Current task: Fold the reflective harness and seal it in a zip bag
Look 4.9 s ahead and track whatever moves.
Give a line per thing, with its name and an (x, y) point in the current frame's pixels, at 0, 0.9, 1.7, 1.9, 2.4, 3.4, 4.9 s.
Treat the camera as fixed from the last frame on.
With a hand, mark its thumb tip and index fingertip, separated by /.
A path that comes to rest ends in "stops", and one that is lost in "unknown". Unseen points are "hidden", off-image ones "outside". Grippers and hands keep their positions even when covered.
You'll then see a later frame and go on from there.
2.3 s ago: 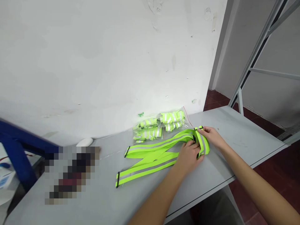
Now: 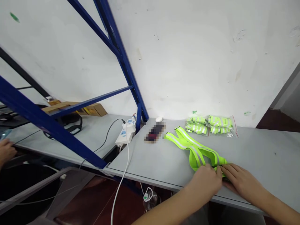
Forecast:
neon yellow reflective harness: (199, 153) (197, 145) (210, 145) (211, 141) (218, 138) (214, 152) (203, 151)
right hand: (223, 178)/(218, 172) (206, 140)/(206, 136) (228, 126)/(226, 126) (235, 125)/(234, 126) (245, 127)/(246, 128) (247, 153)/(240, 144) (234, 153)/(237, 150)

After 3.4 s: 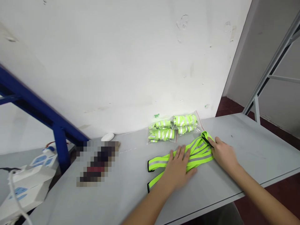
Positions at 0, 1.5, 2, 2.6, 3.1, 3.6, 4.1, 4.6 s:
neon yellow reflective harness: (187, 157) (175, 162) (169, 160) (175, 158) (171, 155) (180, 167) (175, 170) (180, 163)
left hand: (196, 168)/(191, 149) (204, 154)/(202, 145) (190, 154)/(193, 142) (189, 153)/(190, 146) (178, 142)/(177, 150) (187, 154)/(186, 157) (161, 174)/(158, 162) (182, 174)/(176, 157)
right hand: (216, 147)/(209, 139) (206, 150)/(207, 146) (196, 159)/(192, 148) (195, 154)/(196, 153) (180, 159)/(177, 157) (191, 172)/(186, 155) (181, 180)/(187, 175) (180, 184)/(181, 167)

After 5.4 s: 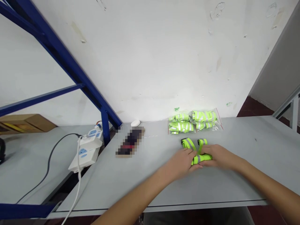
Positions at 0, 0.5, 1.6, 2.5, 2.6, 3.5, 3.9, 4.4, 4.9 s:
neon yellow reflective harness: (197, 153) (196, 151) (194, 146) (190, 146) (188, 146) (190, 150) (186, 161) (186, 157) (190, 163)
clear plastic zip bag: (155, 133) (155, 133) (155, 133) (155, 133) (155, 133) (155, 133) (154, 131) (154, 130) (163, 128)
left hand: (202, 167)/(199, 155) (192, 143)/(193, 141) (193, 152)/(196, 145) (190, 142)/(190, 141) (189, 141)/(190, 140) (187, 147)/(188, 151) (167, 127)/(164, 129) (161, 123)/(162, 126) unknown
right hand: (199, 164)/(202, 159) (193, 139)/(199, 143) (195, 150)/(194, 139) (194, 145)/(188, 132) (189, 151)/(184, 135) (198, 150)/(184, 143) (196, 160)/(180, 156) (192, 159)/(181, 152) (197, 165)/(187, 158)

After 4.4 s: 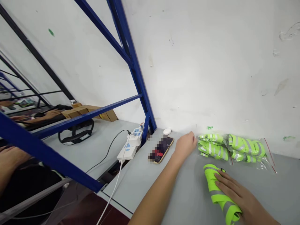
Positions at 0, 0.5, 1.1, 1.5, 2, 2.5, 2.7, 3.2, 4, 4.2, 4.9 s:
neon yellow reflective harness: (220, 193) (231, 209) (222, 197) (224, 198) (223, 200) (228, 190) (232, 191) (236, 200) (231, 177) (232, 178) (228, 184)
clear plastic zip bag: (187, 145) (196, 146) (210, 148) (211, 142) (218, 146) (238, 143) (241, 143) (237, 150) (223, 151) (224, 151) (219, 154)
right hand: (227, 198)/(215, 183) (239, 216)/(228, 200) (225, 204)/(216, 191) (224, 203)/(215, 191) (227, 203)/(217, 195) (232, 199)/(224, 186) (235, 201)/(229, 184) (239, 210)/(233, 190) (239, 185)/(232, 173) (238, 186)/(231, 173) (233, 194)/(222, 175)

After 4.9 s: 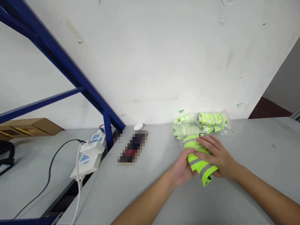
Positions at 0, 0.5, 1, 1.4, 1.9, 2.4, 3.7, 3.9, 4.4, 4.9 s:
neon yellow reflective harness: (199, 157) (197, 157) (199, 157) (198, 149) (197, 153) (199, 157) (197, 148) (196, 149) (198, 148) (204, 152)
clear plastic zip bag: (188, 134) (186, 134) (190, 139) (189, 141) (189, 145) (193, 144) (197, 147) (197, 149) (200, 150) (205, 153)
left hand: (196, 149)/(202, 149) (190, 141)/(197, 143) (195, 146)/(201, 148) (198, 148)/(206, 147) (198, 153)/(209, 155) (199, 159)/(215, 161) (199, 152)/(210, 174) (204, 155)/(211, 180) (210, 181)/(204, 172) (216, 183)/(216, 167)
right hand: (205, 164)/(193, 153) (210, 160)/(192, 154) (202, 169)/(198, 154) (212, 150)/(200, 149) (209, 154)/(197, 152) (213, 147)/(207, 138) (203, 162)/(210, 152) (204, 156)/(213, 156) (212, 148)/(212, 148) (215, 140)/(216, 143)

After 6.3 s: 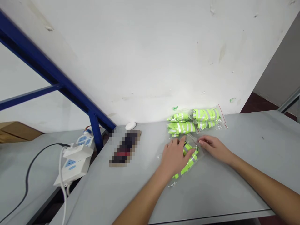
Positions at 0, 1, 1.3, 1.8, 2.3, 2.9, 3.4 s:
neon yellow reflective harness: (184, 159) (178, 158) (179, 158) (200, 165) (198, 159) (198, 160) (195, 162)
clear plastic zip bag: (184, 160) (178, 157) (180, 157) (200, 161) (197, 155) (197, 157) (195, 158)
left hand: (193, 148)/(185, 137) (196, 159)/(189, 139) (200, 162)/(192, 137) (200, 155)/(199, 145) (196, 144)/(194, 138) (200, 147)/(193, 135) (197, 145)/(194, 139)
right hand: (200, 142)/(201, 146) (195, 155)/(199, 158) (193, 156)/(198, 156) (203, 144)/(199, 144) (203, 139)/(200, 137) (205, 141)/(201, 139) (205, 139)/(206, 142)

